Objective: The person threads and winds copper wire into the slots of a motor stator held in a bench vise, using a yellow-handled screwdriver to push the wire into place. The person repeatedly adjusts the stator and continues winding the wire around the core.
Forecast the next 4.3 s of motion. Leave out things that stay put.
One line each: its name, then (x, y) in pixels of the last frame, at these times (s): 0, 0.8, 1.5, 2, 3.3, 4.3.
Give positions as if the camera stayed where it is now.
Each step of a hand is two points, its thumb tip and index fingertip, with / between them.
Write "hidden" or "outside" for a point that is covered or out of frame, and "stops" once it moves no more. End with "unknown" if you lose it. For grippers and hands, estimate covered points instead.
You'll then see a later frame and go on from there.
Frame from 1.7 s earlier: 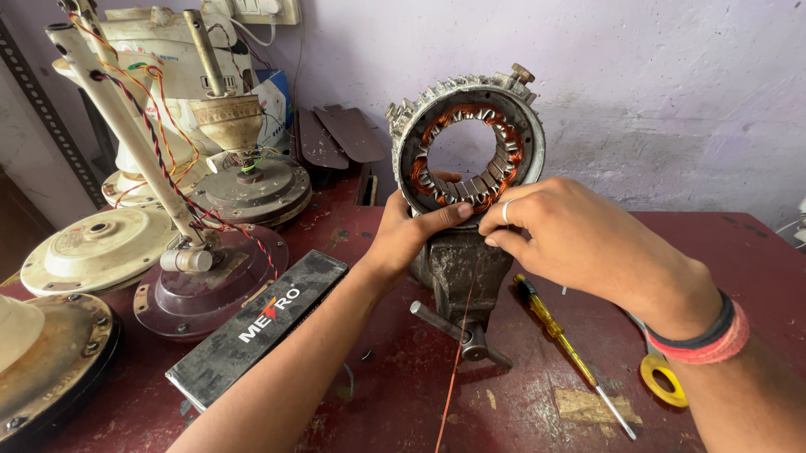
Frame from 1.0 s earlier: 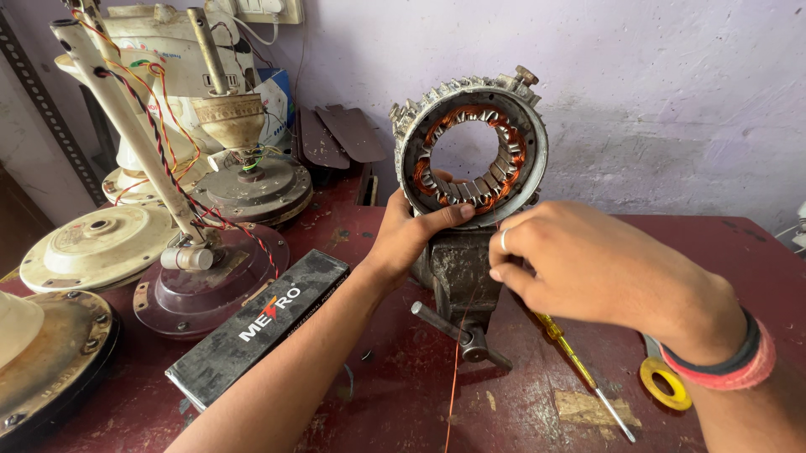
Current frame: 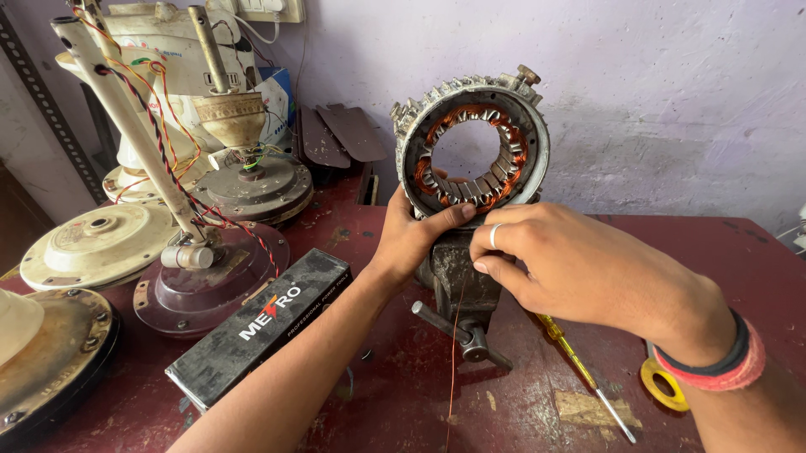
copper wire strand: (453, 347) (462, 345) (478, 346) (465, 346) (463, 349) (469, 335)
right hand: (474, 268)/(476, 255) (491, 268)/(501, 263) (504, 265)/(511, 260) (497, 261)/(507, 257) (492, 277)/(523, 289) (497, 205)/(490, 140)

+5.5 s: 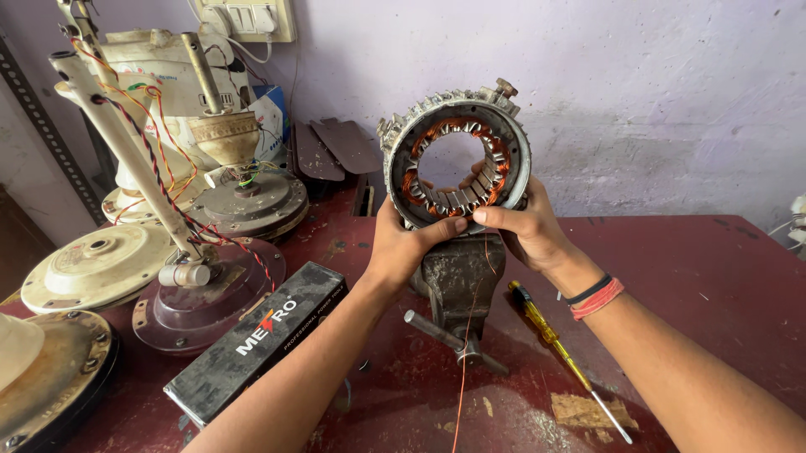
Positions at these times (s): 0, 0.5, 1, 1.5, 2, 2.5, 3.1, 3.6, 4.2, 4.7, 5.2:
copper wire strand: (467, 340) (467, 340) (464, 344) (446, 346) (467, 352) stops
yellow-handled screwdriver: (560, 351) (560, 351) (560, 351) (560, 351) (560, 351) (560, 351) (560, 351) (560, 351) (674, 229) (647, 354) (568, 239)
right hand: (482, 214)/(477, 175) (501, 231)/(522, 209) (472, 311)/(491, 304) (452, 374)/(466, 350) (484, 190)/(503, 132) (480, 206)/(479, 164) (476, 216)/(477, 172) (547, 330)/(568, 312) (633, 264)/(636, 260) (557, 289)/(568, 282) (496, 220)/(503, 223)

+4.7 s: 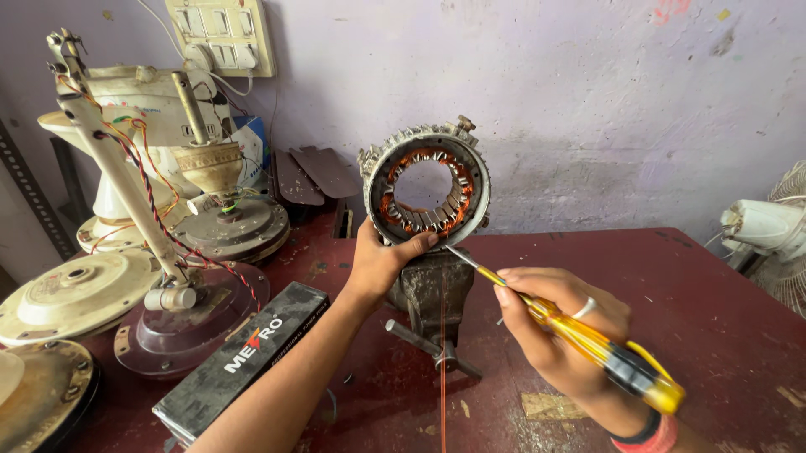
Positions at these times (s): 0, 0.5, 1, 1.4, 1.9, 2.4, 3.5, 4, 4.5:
yellow-handled screwdriver: (567, 328) (509, 243) (466, 284) (461, 311) (455, 288) (578, 211) (524, 260) (538, 250) (506, 271)
right hand: (507, 286)/(514, 279) (457, 232)/(462, 234) (433, 266)/(442, 263) (429, 284)/(443, 282) (420, 264)/(434, 261) (506, 218)/(500, 213) (474, 253)/(482, 245) (480, 242)/(482, 233) (466, 256)/(472, 251)

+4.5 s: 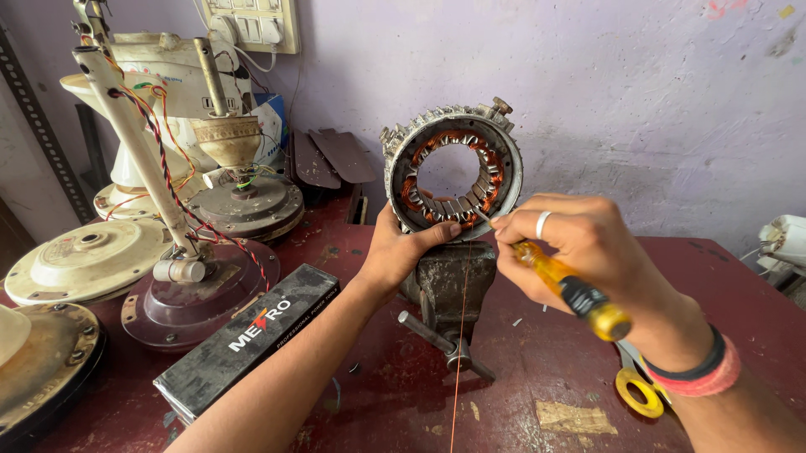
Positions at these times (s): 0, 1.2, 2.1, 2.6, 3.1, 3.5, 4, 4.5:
yellow-handled screwdriver: (549, 271) (526, 270) (622, 189) (565, 160) (562, 182) (573, 172) (588, 157) (590, 157)
right hand: (502, 251)/(510, 246) (488, 245)/(500, 244) (527, 215)/(519, 200) (508, 189)/(506, 187) (495, 200)/(490, 195) (506, 190)/(500, 187) (530, 173)/(522, 174) (529, 173)/(518, 177)

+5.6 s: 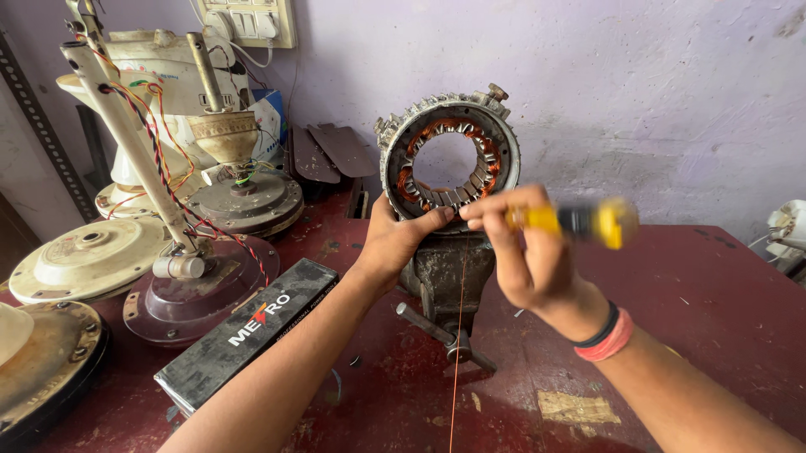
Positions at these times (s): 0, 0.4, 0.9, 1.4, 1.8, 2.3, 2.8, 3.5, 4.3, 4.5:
yellow-handled screwdriver: (539, 219) (536, 335) (603, 231) (555, 222) (574, 193) (521, 279) (474, 271) (475, 259) (474, 286) (482, 271)
right hand: (492, 212)/(486, 211) (493, 281)/(503, 276) (535, 222)/(534, 212) (493, 213)/(498, 205) (509, 196)/(509, 194) (467, 241)/(478, 236) (444, 237)/(449, 230) (443, 209)/(461, 230) (442, 265)/(467, 283) (448, 256)/(465, 279)

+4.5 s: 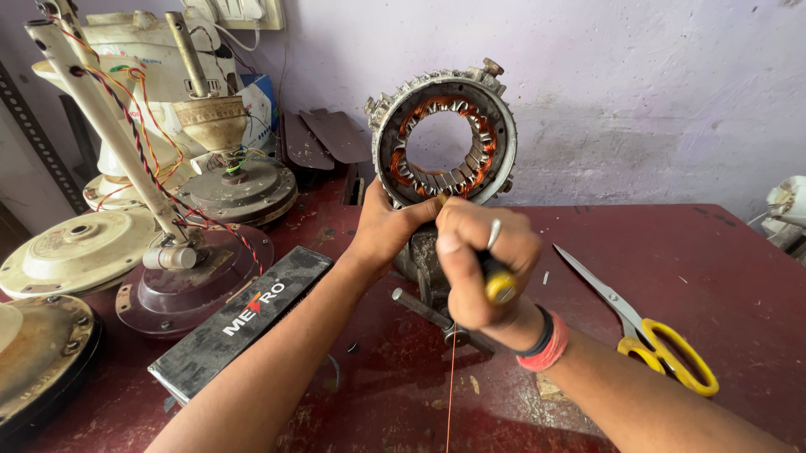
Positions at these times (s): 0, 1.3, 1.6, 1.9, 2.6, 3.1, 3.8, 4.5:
yellow-handled screwdriver: (479, 254) (456, 309) (601, 205) (594, 207) (581, 221) (533, 253) (520, 246) (600, 211)
right hand: (443, 240)/(461, 264) (417, 308)/(456, 329) (572, 214)/(582, 245) (589, 211)/(608, 241) (567, 224)/(587, 250) (507, 254)/(540, 272) (491, 247)/(525, 265) (590, 213)/(615, 243)

